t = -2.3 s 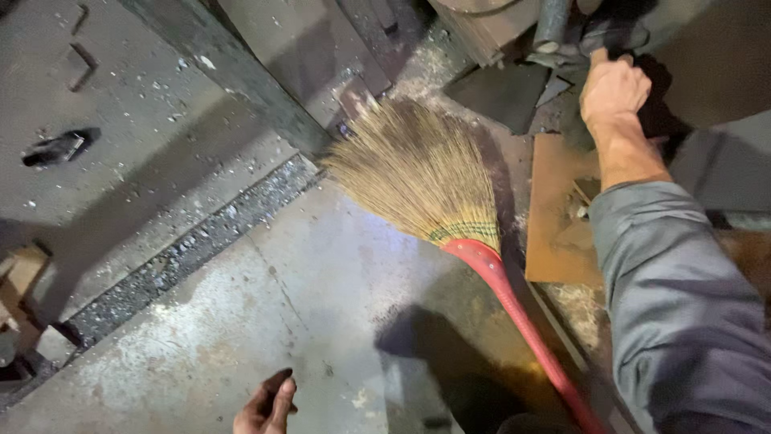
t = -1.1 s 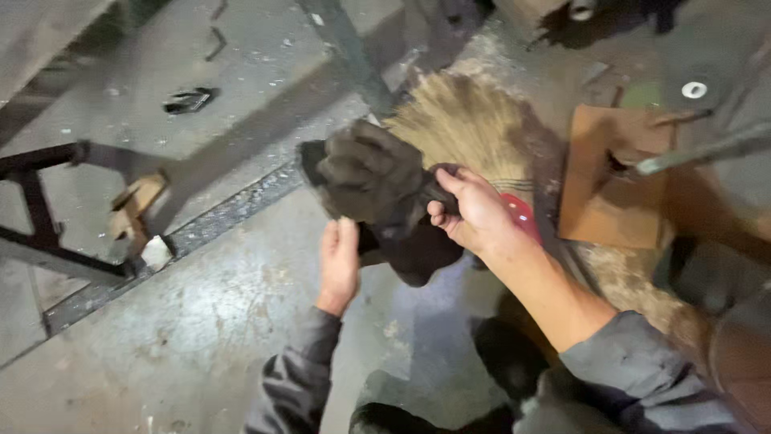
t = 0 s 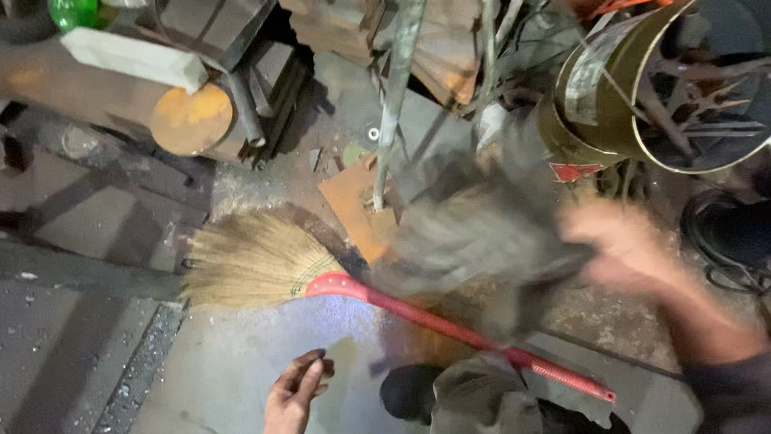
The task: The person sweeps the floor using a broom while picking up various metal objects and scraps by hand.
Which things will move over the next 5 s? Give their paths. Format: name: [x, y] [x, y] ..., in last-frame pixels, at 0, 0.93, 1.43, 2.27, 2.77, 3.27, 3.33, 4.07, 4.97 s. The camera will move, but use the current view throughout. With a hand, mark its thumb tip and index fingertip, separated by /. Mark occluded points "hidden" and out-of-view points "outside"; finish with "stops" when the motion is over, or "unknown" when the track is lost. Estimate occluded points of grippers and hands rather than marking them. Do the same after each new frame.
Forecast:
metal pole stand with rusty base plate: [378, 203] [378, 203] [438, 230] [534, 276] [551, 273] [561, 252] [542, 252] [519, 251] [519, 251]
large drill bit: [362, 158] [362, 158] [362, 158] [362, 158] [362, 158] [362, 158] [362, 158] [439, 177] [702, 113]
left hand: [318, 365]/[323, 352] [291, 363]/[296, 353] [372, 227]/[340, 195] [601, 263]/[588, 241] [638, 263]/[629, 246] [548, 212]/[540, 210] [498, 192]/[492, 202] [450, 204]/[450, 206] [611, 165]/[603, 176]
right hand: [562, 259]/[565, 245] [394, 243]/[397, 214] unknown

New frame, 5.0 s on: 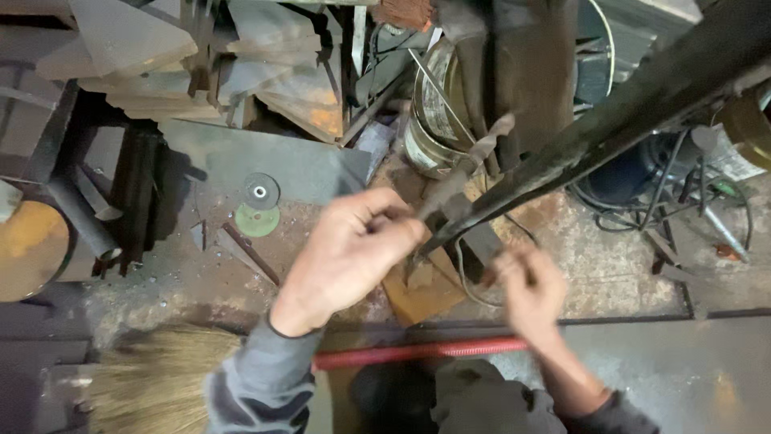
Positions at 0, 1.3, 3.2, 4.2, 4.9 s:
black grinding disc: [259, 190] [259, 190] [259, 190] [256, 318] [230, 321]
green grinding disc: [257, 218] [257, 218] [257, 218] [257, 218] [227, 307]
left hand: [415, 230]/[418, 236] [273, 284]/[266, 282] [245, 357]/[243, 352] [234, 333]/[236, 343] [201, 337]/[208, 350]

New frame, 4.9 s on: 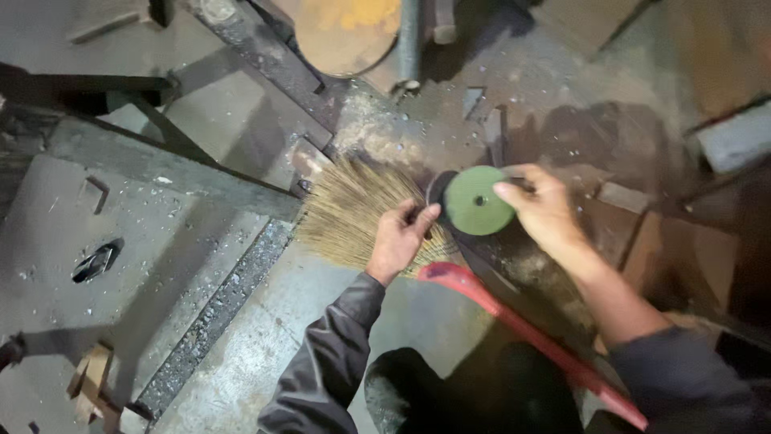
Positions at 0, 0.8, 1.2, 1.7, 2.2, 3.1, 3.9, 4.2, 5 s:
straw broom with red handle: [442, 272] [442, 272] [442, 272] [443, 279] [655, 252] [628, 345] [640, 292] [569, 227] [554, 125]
black grinding disc: [440, 197] outside stops
green grinding disc: [478, 200] [382, 51] outside stops
long tapered metal scrap: [495, 135] [499, 155] [466, 222] [416, 23] hidden hidden hidden hidden hidden
small rectangular metal block: [623, 197] [623, 197] [623, 197] [623, 197] hidden hidden [484, 171] [419, 321] [419, 321]
left hand: [436, 209]/[428, 222] [382, 135]/[388, 151] [472, 226]/[469, 231] [417, 21]/[403, 21] [442, 113]/[440, 115] [643, 177]/[626, 150] [515, 195]/[489, 184] [452, 284]/[435, 276] [458, 103]/[451, 95]
right hand: [502, 184]/[505, 171] [497, 195]/[513, 187] [476, 262]/[474, 256] [491, 325]/[494, 290] [661, 364]/[688, 324] outside/[683, 406] [662, 397]/[679, 356] [628, 326]/[647, 278] [612, 209]/[625, 145]

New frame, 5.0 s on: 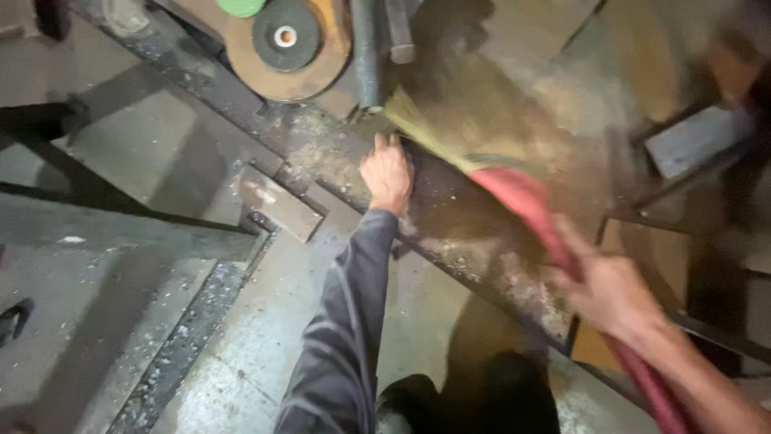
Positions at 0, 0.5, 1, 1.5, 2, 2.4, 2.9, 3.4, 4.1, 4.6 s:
straw broom with red handle: [500, 183] [479, 178] [413, 205] [392, 234] [411, 251] [598, 311] [412, 187] [369, 198] [289, 215] [340, 163]
small triangular metal scrap: hidden [384, 263] [410, 366] [425, 354] hidden hidden hidden hidden hidden hidden
left hand: [401, 151]/[394, 142] [390, 265]/[378, 269] [426, 370]/[409, 371] [439, 359]/[431, 352] [438, 374]/[426, 367] [432, 376]/[422, 371] [430, 385]/[422, 378] [408, 378]/[404, 376] [402, 375]/[395, 373] [404, 371]/[397, 366]
right hand: [562, 269]/[567, 205] [531, 269]/[529, 206] [469, 284]/[464, 223] [464, 309]/[463, 259] [464, 326]/[462, 286] [652, 402]/[670, 366] [471, 292]/[478, 263] [416, 256]/[421, 223] [359, 286]/[354, 236] [385, 260]/[388, 216]

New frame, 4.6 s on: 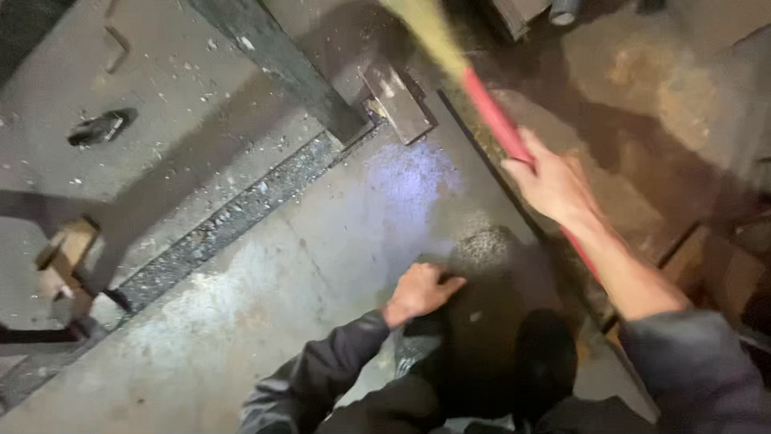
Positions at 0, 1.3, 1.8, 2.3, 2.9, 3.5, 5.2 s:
straw broom with red handle: [475, 89] [657, 212] [569, 220] [560, 256] [547, 250] stops
metal pole stand with rusty base plate: [713, 277] [713, 277] [713, 277] [713, 277] [764, 350] [767, 255] [745, 46]
small triangular metal scrap: hidden [413, 292] [427, 274] [481, 233] hidden hidden hidden
left hand: [460, 296]/[449, 293] [425, 307]/[401, 286] [429, 288]/[412, 275] [490, 241]/[471, 224] outside [757, 274]/[764, 254] [756, 22]/outside
right hand: [500, 181]/[517, 144] [662, 293]/[673, 290] [606, 316]/[625, 288] [611, 334]/[637, 311] outside outside outside

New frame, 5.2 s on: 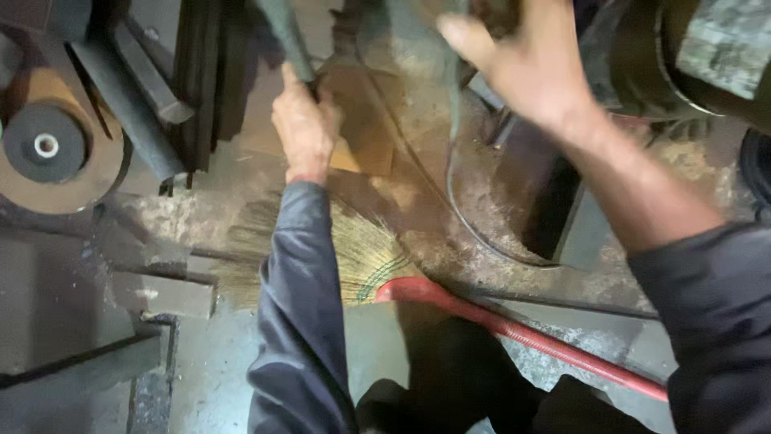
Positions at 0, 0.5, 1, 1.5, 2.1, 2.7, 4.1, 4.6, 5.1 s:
straw broom with red handle: [404, 289] [404, 289] [404, 289] [404, 289] [404, 289] [404, 289] [411, 300] [492, 306] [586, 369]
metal pole stand with rusty base plate: [331, 115] [338, 108] [334, 115] [326, 129] stops
silver rectangular metal piece: [484, 92] [484, 92] [543, 54] [501, 129] [428, 73] stops
long dark metal bar: [559, 75] [559, 75] [559, 75] [537, 83] [514, 92] [525, 136] hidden hidden hidden
left hand: [324, 86]/[299, 66] [327, 81]/[307, 71] [327, 89]/[303, 88] [336, 216]/[323, 199] [381, 296]/[374, 287] [391, 299]/[385, 291] [387, 294]/[381, 283] [557, 268]/[514, 244] [618, 241]/[553, 195]
right hand: [463, 65]/[499, 12] [509, 125]/[536, 107] [512, 116]/[525, 95] [513, 141]/[517, 113] [497, 147]/[523, 151] [524, 255]/[515, 248] [454, 314]/[457, 271] [554, 352]/[545, 305] [646, 406]/[640, 359]

